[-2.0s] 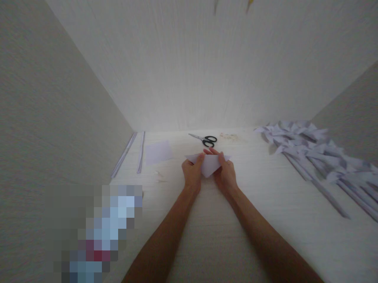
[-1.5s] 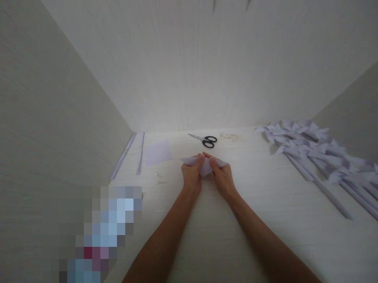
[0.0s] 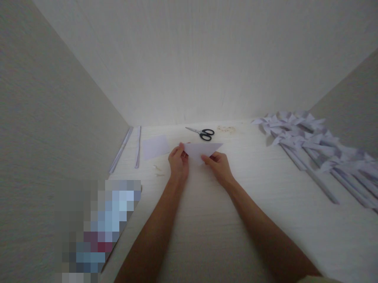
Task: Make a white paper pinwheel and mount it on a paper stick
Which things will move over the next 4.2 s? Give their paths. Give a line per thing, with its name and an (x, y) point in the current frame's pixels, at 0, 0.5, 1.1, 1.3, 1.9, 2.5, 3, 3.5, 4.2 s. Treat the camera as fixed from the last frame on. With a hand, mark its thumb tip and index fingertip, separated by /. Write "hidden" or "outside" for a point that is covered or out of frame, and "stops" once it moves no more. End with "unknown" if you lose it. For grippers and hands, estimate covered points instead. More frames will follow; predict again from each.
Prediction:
left hand: (184, 143)/(184, 148) (196, 145)/(196, 146) (193, 144)/(190, 152) (193, 144)/(190, 152) (195, 145)/(191, 153) (197, 148)/(197, 145) (195, 144)/(201, 143) (200, 147)/(201, 147) (200, 148)/(195, 146)
right hand: (202, 156)/(200, 157) (206, 152)/(206, 157) (207, 151)/(205, 152) (207, 152)/(205, 152) (207, 153)/(208, 147) (212, 153)/(216, 142) (212, 151)/(215, 150) (217, 146)/(218, 150) (209, 150)/(210, 151)

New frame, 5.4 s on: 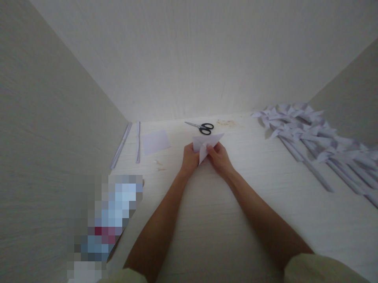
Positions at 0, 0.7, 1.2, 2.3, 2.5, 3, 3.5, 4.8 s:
left hand: (208, 147)/(209, 148) (209, 145)/(211, 149) (214, 150)/(212, 151) stops
right hand: (206, 145)/(205, 142) (208, 143)/(207, 150) (208, 143)/(210, 149) (225, 136)/(220, 136) (225, 136)/(223, 136) (228, 135)/(225, 135) (228, 136)/(228, 138) (229, 135)/(228, 137)

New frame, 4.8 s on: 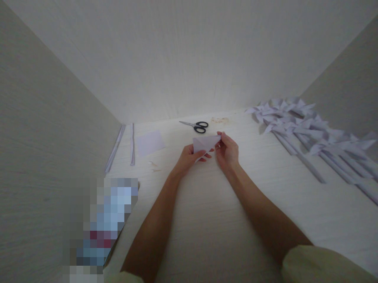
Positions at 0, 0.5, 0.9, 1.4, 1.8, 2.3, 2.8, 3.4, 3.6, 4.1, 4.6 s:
right hand: (222, 132)/(221, 134) (222, 134)/(223, 137) (223, 133)/(222, 135) (217, 135)/(218, 139) (218, 134)/(219, 142) (220, 134)/(221, 134) stops

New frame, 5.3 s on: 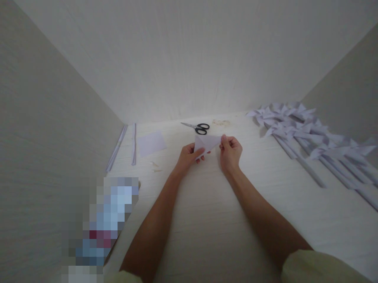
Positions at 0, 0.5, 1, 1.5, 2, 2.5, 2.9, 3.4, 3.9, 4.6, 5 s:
creased white paper square: (205, 144) (187, 138) stops
left hand: (206, 148)/(206, 150) (178, 136)/(175, 138) (177, 135)/(177, 139) (170, 134)/(174, 133) (168, 136)/(173, 134) stops
right hand: (223, 136)/(223, 142) (201, 148)/(204, 152) (200, 149)/(198, 156) (199, 149)/(198, 157) stops

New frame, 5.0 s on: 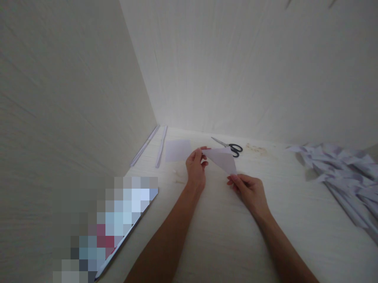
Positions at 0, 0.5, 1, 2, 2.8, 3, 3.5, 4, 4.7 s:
creased white paper square: (223, 158) (225, 158) (224, 158) (223, 157) (223, 159) (224, 158) (225, 158) (225, 157) (235, 157)
left hand: (201, 149)/(206, 148) (205, 148)/(209, 145) (204, 148)/(208, 145) (201, 149)/(208, 146) (200, 151)/(204, 150) (202, 149)/(205, 148) (205, 148)/(208, 145) (203, 148)/(206, 149) (209, 154)/(211, 159)
right hand: (231, 175)/(227, 183) (231, 176)/(227, 183) (231, 176)/(227, 182) (231, 175)/(228, 182) (231, 176)/(227, 183) (232, 175)/(228, 183) (232, 175)/(229, 183) (233, 174)/(227, 178) (258, 166)/(257, 173)

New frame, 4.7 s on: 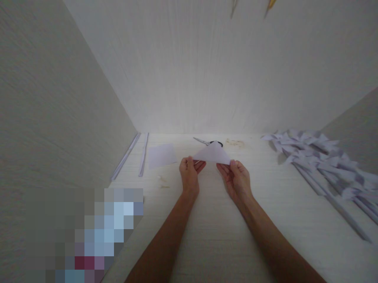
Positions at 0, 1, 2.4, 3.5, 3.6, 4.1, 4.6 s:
creased white paper square: (213, 154) (214, 154) (211, 163) (214, 166) stops
left hand: (189, 155)/(192, 159) (197, 155)/(196, 153) (192, 151)/(195, 148) (192, 154)/(194, 156) (191, 154)/(194, 156) (181, 153)/(185, 150) (196, 152)/(203, 154)

